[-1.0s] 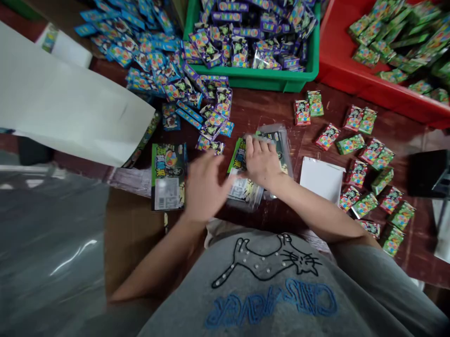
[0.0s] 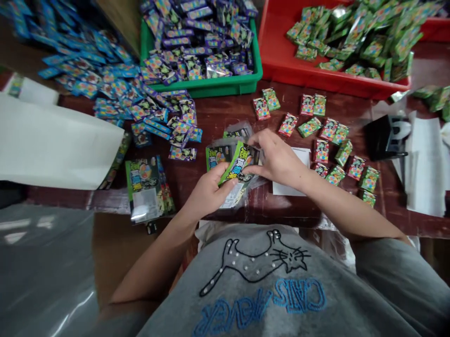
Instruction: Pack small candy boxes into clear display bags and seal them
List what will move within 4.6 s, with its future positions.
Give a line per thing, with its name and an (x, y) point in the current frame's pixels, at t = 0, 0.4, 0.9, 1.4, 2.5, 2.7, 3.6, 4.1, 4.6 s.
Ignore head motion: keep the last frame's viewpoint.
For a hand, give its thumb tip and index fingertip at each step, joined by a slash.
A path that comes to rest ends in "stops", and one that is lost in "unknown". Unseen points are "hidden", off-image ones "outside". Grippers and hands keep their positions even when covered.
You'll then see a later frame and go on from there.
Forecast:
clear display bag with green printed card: (238, 170) (255, 185) (240, 170) (239, 175) stops
blue candy packet: hidden hidden hidden hidden (299, 155) (296, 167) (275, 154) (271, 173) (275, 174)
purple candy packet: hidden hidden hidden hidden (278, 172) (283, 183) (281, 181) (305, 174) (286, 177)
left hand: (238, 181)/(239, 171) (258, 191)/(256, 179) (243, 172)/(239, 168) (198, 134)/(182, 118) (285, 194)/(294, 199) (282, 198)/(282, 192) (270, 161)/(276, 144) (265, 169)/(279, 159) (271, 186)/(279, 152)
right hand: (242, 172)/(247, 152) (261, 182)/(263, 177) (251, 172)/(255, 173) (272, 137)/(284, 121) (306, 138)/(316, 156) (295, 156)/(310, 169) (286, 183)/(282, 161) (297, 190)/(295, 159) (280, 193)/(277, 162)

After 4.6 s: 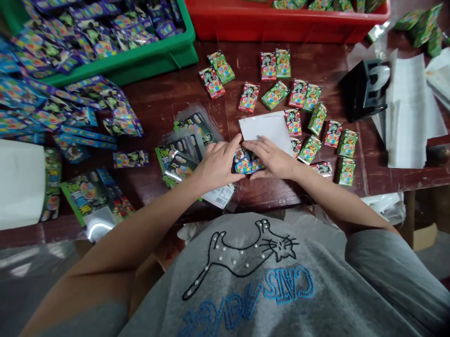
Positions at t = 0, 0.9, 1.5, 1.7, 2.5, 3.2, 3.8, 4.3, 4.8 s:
clear display bag with green printed card: (200, 183) (210, 180) (219, 182) (228, 187) (255, 191) (249, 185) (247, 194) (249, 195) (253, 198)
blue candy packet: (243, 161) (244, 180) (244, 177) (251, 182) hidden hidden hidden hidden hidden
purple candy packet: (257, 162) (253, 180) (256, 175) (260, 182) (267, 185) (268, 178) (265, 189) hidden hidden
red candy box: (322, 169) (322, 169) (322, 169) (322, 169) (322, 169) (310, 188) (283, 192) (277, 190) (276, 199)
green candy box: (346, 171) (346, 171) (346, 171) (346, 171) (346, 171) (321, 191) (296, 189) (291, 189) (285, 197)
left hand: (242, 175)/(242, 135) (219, 197)/(221, 165) (222, 200)/(222, 166) (229, 203)/(229, 170) (255, 202)/(257, 171) (307, 200)/(326, 162) (248, 209)/(247, 175) (250, 209)/(255, 177) (252, 212)/(256, 181)
right hand: (251, 182)/(242, 147) (244, 198)/(235, 161) (262, 193)/(252, 161) (268, 196)/(256, 175) (326, 186)/(354, 151) (313, 210)/(325, 171) (289, 209)/(285, 174) (282, 206)/(276, 174) (279, 216)/(273, 182)

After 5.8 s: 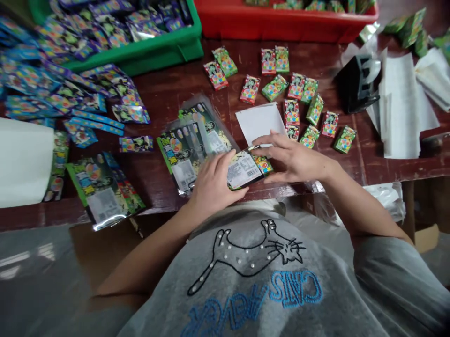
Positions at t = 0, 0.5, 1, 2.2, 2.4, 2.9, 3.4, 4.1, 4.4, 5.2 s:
clear display bag with green printed card: (238, 171) (200, 169) (197, 156) (212, 147) (218, 148) (235, 155) (235, 153) (228, 147) (221, 151) (221, 139)
green candy box: (262, 163) (199, 146) hidden hidden hidden hidden hidden hidden hidden hidden
left hand: (243, 186)/(235, 150) (208, 164)/(188, 141) (188, 142)/(183, 130) (212, 136)/(211, 139) (218, 141)/(215, 141) (241, 136)/(241, 134) (240, 135)/(243, 132) (231, 135)/(231, 131) (227, 140)/(222, 133) (216, 164)/(205, 150)
right hand: (264, 185)/(248, 153) (214, 151)/(210, 141) (212, 141)/(212, 135) (224, 132)/(225, 135) (228, 140)/(229, 143) (246, 109)/(243, 106) (237, 107)/(228, 104) (236, 127)/(235, 96) (231, 131)/(218, 94) (235, 125)/(258, 84)

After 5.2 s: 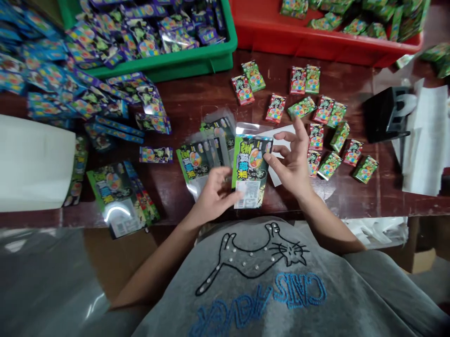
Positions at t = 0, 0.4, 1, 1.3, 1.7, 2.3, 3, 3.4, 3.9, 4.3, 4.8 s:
clear display bag with green printed card: (251, 168) (244, 193) (240, 194) (239, 196) (242, 201) (179, 191) (89, 199) stops
clear display bag with green printed card: (195, 167) (195, 167) (195, 167) (195, 167) (195, 167) (199, 172) (204, 178) (216, 188) (207, 187) (191, 180) (185, 187)
left hand: (240, 189)/(230, 172) (236, 181)/(232, 168) (232, 171)/(230, 169) (232, 179)/(230, 177) (237, 180)/(233, 179) (159, 210)/(106, 202) (173, 205)/(115, 192) (205, 193)/(197, 179) (210, 203)/(205, 182) (182, 177)/(189, 172) (179, 198)/(179, 194)
right hand: (266, 155)/(296, 116) (260, 174)/(268, 140) (246, 168)/(256, 129) (250, 171)/(257, 130) (246, 181)/(247, 177) (173, 168)/(171, 162) (197, 171)/(187, 150) (208, 175)/(202, 161) (207, 191)/(219, 185) (183, 174)/(200, 165) (156, 155)/(158, 143)

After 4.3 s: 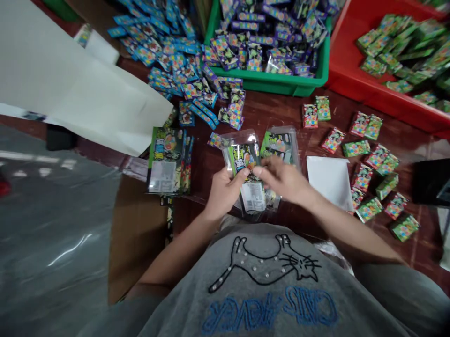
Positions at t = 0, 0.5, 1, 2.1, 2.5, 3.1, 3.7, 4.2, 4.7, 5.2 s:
clear display bag with green printed card: (246, 173) (230, 177) (225, 188) (210, 172) stops
blue candy packet: hidden hidden hidden hidden (291, 166) (280, 164) (285, 167) stops
purple candy packet: (218, 141) (218, 141) (218, 141) (294, 161) (290, 174) (286, 168) (292, 166) (294, 216) (298, 217) (309, 224)
red candy box: (310, 115) (310, 115) (310, 115) (310, 115) (310, 115) (310, 114) (317, 191) (325, 228) (330, 230) (330, 233)
green candy box: (323, 108) (323, 108) (323, 108) (323, 108) (323, 108) (321, 108) (327, 197) (335, 237) (343, 236) (352, 236)
left hand: (251, 168)/(249, 166) (229, 184)/(226, 181) (213, 168)/(211, 150) (307, 168)/(289, 150) (291, 183)/(302, 160) (276, 183)/(286, 146) (286, 180)/(298, 155) (307, 207)/(293, 206) (298, 225)/(301, 214) (283, 178)/(293, 139)
right hand: (254, 166)/(260, 163) (230, 143)/(232, 134) (213, 124)/(205, 109) (326, 165)/(345, 119) (315, 149)/(339, 105) (310, 125)/(306, 100) (307, 203)/(317, 174) (315, 241)/(328, 212) (320, 251)/(335, 213) (308, 257)/(314, 218)

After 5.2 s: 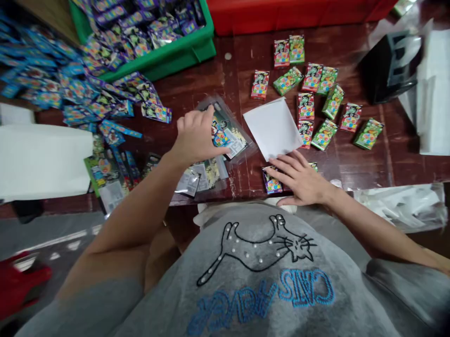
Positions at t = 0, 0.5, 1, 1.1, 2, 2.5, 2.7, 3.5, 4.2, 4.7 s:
clear display bag with green printed card: (179, 180) (179, 180) (170, 189) (202, 183) (246, 186) (252, 184) (257, 184) (257, 180) (245, 168) (250, 162)
blue candy packet: (219, 136) (259, 181) (262, 182) (261, 181) (276, 183) hidden hidden hidden hidden hidden
purple candy packet: (272, 180) (275, 181) (275, 180) (274, 179) (285, 183) (281, 179) hidden hidden hidden hidden
green candy box: (309, 170) (309, 171) (306, 173) (305, 174) (306, 177) (307, 178) (300, 181) (294, 176) (272, 150) (242, 123)
left hand: (227, 149)/(212, 106) (256, 201)/(256, 158) (180, 188)/(192, 166) (200, 200)/(202, 170) (249, 200)/(253, 171) (256, 198)/(261, 168) (260, 199)/(266, 168) (261, 192)/(266, 164) (244, 180)/(239, 146) (238, 149)/(222, 122)
right hand: (279, 209)/(266, 171) (279, 208)/(270, 167) (265, 199)/(256, 175) (265, 197)/(258, 172) (287, 200)/(278, 168) (299, 196)/(291, 163) (290, 197)/(280, 165) (295, 196)/(287, 162) (283, 168)/(259, 130) (246, 134)/(239, 121)

